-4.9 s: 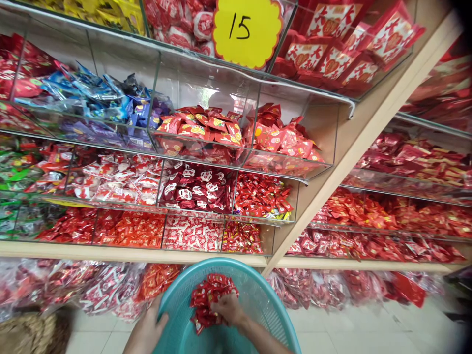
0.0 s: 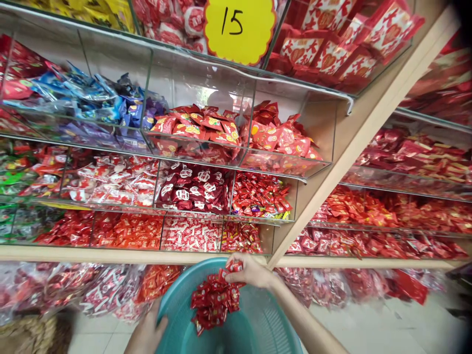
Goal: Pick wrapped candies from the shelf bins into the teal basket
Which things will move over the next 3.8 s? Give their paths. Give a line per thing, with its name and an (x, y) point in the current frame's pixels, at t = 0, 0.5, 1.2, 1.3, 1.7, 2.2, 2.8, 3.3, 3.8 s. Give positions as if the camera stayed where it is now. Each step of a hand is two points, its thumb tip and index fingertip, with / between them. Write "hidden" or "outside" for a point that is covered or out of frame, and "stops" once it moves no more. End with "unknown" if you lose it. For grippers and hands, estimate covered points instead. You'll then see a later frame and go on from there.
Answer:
handful of red wrapped candies: (235, 267) (224, 283) hidden hidden hidden hidden hidden hidden hidden
right hand: (226, 281)/(228, 270) (221, 292)/(221, 282) (220, 285)/(218, 276) (219, 282)/(217, 274) (208, 284)/(204, 279) (212, 291)/(213, 286) (217, 332)/(214, 319) (220, 352)/(218, 332) (220, 324)/(219, 313)

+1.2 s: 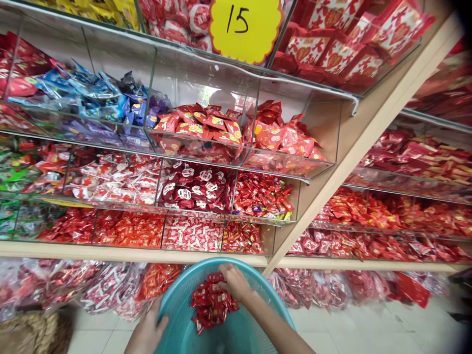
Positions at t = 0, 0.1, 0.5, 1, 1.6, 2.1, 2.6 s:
right hand: (221, 284)/(218, 275) (220, 282)/(218, 273) (209, 283)/(205, 278) (213, 290)/(213, 285) (217, 331)/(214, 317) (220, 351)/(218, 331) (221, 323)/(219, 312)

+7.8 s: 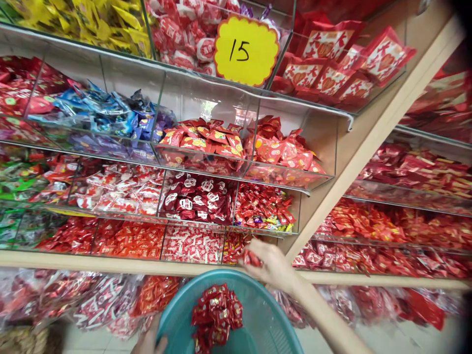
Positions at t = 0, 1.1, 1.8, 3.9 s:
handful of red wrapped candies: (251, 259) (229, 298) (227, 286) hidden
right hand: (242, 260)/(247, 261) (230, 299)/(230, 294) (225, 291)/(226, 282) (218, 277)/(215, 266)

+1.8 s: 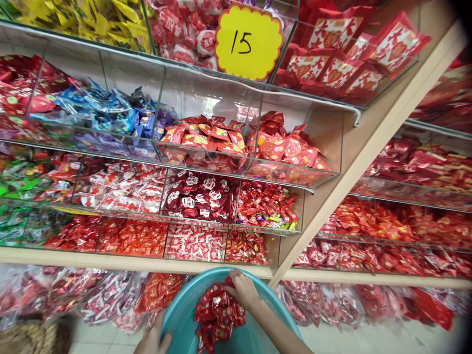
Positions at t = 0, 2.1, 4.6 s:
right hand: (228, 288)/(229, 279) (221, 275)/(217, 264) (250, 198)/(251, 192)

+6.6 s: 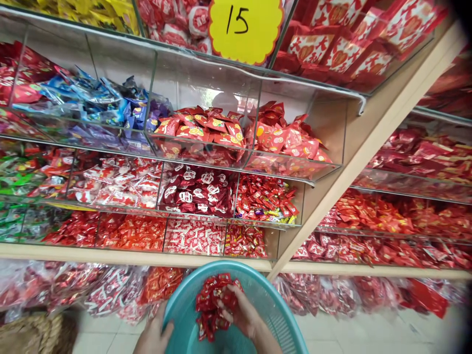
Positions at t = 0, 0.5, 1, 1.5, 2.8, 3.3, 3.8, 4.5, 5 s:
teal plastic basket: (233, 317) (233, 318) (234, 319) (234, 319) (233, 316) (232, 314) (231, 314) (216, 342) (213, 347)
pile of red wrapped candies: (213, 305) (218, 303) (217, 303) (218, 303) (215, 305) (215, 304) (215, 305) (201, 319) (198, 330)
handful of red wrapped candies: (229, 300) (242, 293) (240, 292) (244, 291) hidden hidden hidden hidden hidden
left hand: (171, 316)/(173, 300) (170, 317)/(171, 299) (170, 316)/(170, 300) (170, 317)/(169, 299) (169, 319)/(171, 299) (169, 319)/(172, 300) (167, 324)/(170, 304) (145, 349)/(149, 317) outside/(147, 323)
right hand: (228, 285)/(225, 289) (234, 280)/(239, 287) (233, 279)/(237, 286) (240, 279)/(245, 284) (220, 288)/(221, 298) (221, 280)/(222, 296) (235, 284)/(234, 285) (229, 297)/(230, 292) (232, 305)/(234, 299)

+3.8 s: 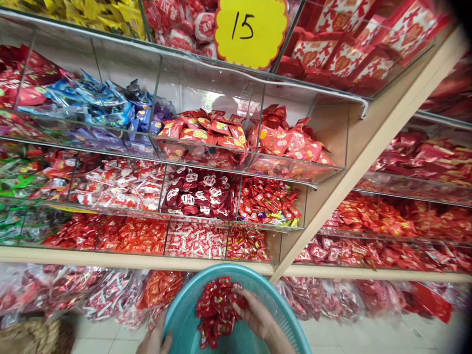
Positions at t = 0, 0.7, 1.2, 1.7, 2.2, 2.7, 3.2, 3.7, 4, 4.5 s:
teal plastic basket: (234, 319) (218, 348) (216, 353) (224, 346) (230, 338) (230, 340) (231, 345) (231, 344) (230, 345) (231, 350)
pile of red wrapped candies: (218, 310) (204, 325) (200, 336) (210, 324) (216, 315) (213, 314) (211, 314) (213, 313) (214, 312) (217, 318)
left hand: (169, 329)/(171, 308) outside/(150, 322) outside/(147, 329) outside/(157, 325) (164, 349)/(164, 321) (163, 345)/(163, 319) (165, 344)/(165, 317) (166, 340)/(165, 315) (166, 342)/(165, 315) (167, 346)/(167, 319)
right hand: (238, 288)/(236, 289) (232, 301)/(232, 296) (235, 310)/(237, 304) (231, 294)/(235, 293) (231, 279)/(235, 280) (234, 288)/(236, 298) (229, 297)/(231, 299) (234, 300)/(238, 309) (231, 300)/(235, 314) (261, 302)/(259, 297)

